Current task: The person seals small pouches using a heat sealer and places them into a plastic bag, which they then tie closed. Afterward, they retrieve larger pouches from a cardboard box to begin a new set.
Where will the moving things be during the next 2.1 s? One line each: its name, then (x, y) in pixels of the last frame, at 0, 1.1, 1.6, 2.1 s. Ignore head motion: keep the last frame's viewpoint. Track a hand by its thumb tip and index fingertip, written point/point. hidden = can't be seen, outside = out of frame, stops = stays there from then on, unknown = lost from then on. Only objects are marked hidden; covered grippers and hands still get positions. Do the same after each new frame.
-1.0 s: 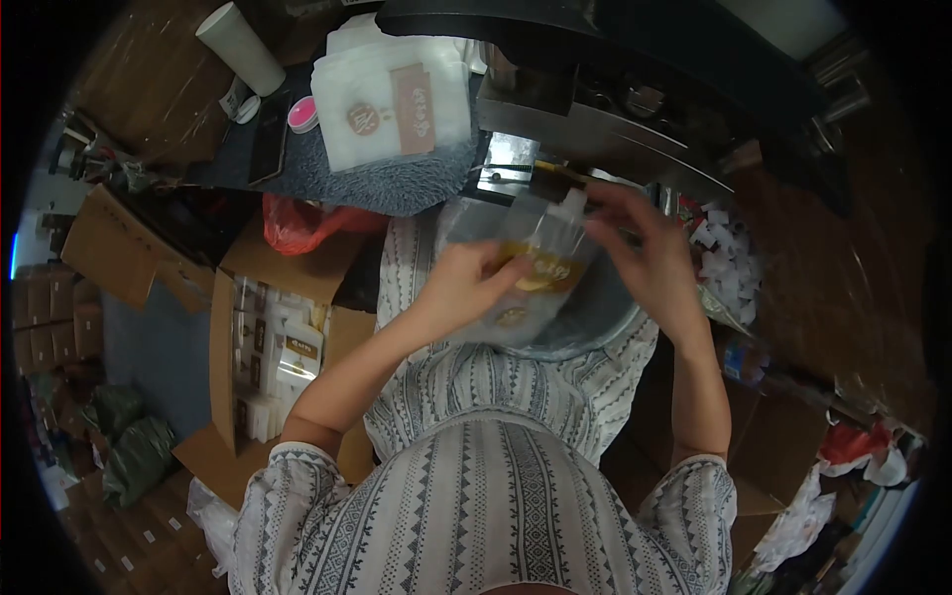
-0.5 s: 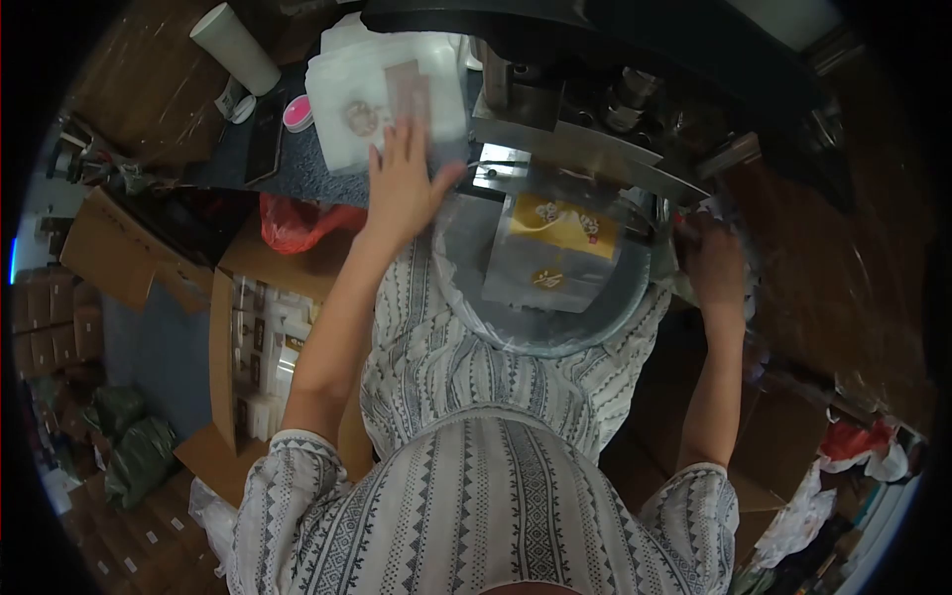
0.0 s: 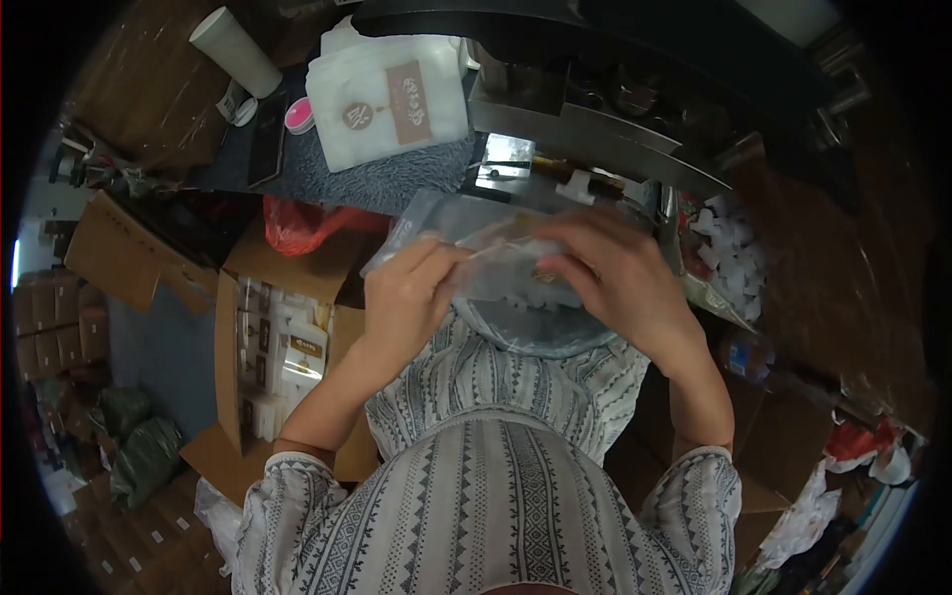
clear pouch with yellow label: (469, 250) (562, 252) hidden hidden
clear pouch with yellow label: (388, 104) (402, 211) (551, 261) (559, 250)
white plastic spout: hidden (667, 236) (574, 184) hidden
left hand: (454, 258)/(457, 246) (410, 231)/(411, 217) (542, 249)/(538, 257) (413, 75)/(394, 61)
right hand: (554, 257)/(547, 220) (667, 248)/(668, 233) (618, 233)/(633, 200) (689, 216)/(699, 209)

